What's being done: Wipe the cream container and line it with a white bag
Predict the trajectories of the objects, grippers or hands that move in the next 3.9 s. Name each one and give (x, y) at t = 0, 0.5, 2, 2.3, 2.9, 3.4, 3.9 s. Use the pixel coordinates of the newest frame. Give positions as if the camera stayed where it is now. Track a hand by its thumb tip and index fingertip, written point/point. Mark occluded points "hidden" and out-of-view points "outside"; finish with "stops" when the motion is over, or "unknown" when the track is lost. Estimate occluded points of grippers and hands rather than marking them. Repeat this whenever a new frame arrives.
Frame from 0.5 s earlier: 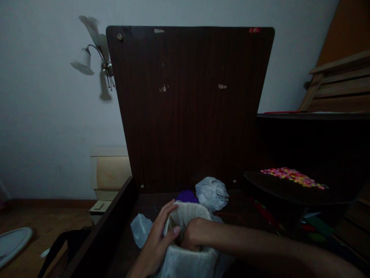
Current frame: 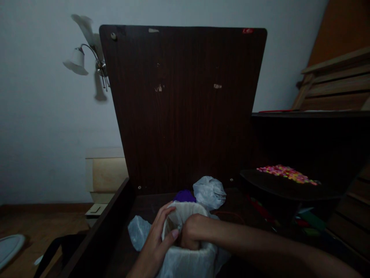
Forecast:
white plastic liner bag: (187, 252) (189, 248) (194, 250) (202, 269) (187, 263) (186, 265) (189, 267)
red-brown square rim: hidden hidden (253, 189) (235, 193) (191, 213) (188, 222) (187, 229)
left hand: (175, 229)/(176, 209) (175, 230)/(175, 210) (184, 238)/(181, 209) (218, 250)/(220, 226) (177, 239)/(167, 196) (181, 255)/(173, 200) (167, 234)/(162, 196)
right hand: (168, 238)/(176, 241) (217, 210)/(207, 209) (264, 211)/(258, 210) (247, 215)/(241, 216) (202, 238)/(197, 244) (199, 250)/(194, 247) (212, 227)/(207, 234)

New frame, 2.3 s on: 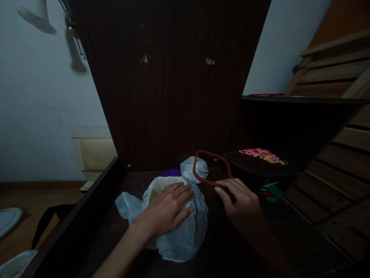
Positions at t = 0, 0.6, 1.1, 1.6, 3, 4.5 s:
cream square container: (170, 205) (168, 203) (169, 203) (168, 203) (168, 205) (166, 194)
white plastic liner bag: (178, 224) (165, 221) (165, 222) (167, 223) (167, 223) (168, 210)
red-brown square rim: (212, 168) (172, 185) (169, 192) (167, 197) (169, 197) (166, 184)
left hand: (192, 211)/(197, 195) (159, 204)/(152, 172) (161, 215)/(158, 176) (149, 200)/(148, 171) (164, 216)/(159, 176) (146, 205)/(147, 205)
right hand: (218, 186)/(214, 186) (179, 203)/(175, 208) (176, 211)/(172, 210) (188, 195)/(184, 200) (183, 218)/(179, 180) (191, 199)/(189, 184)

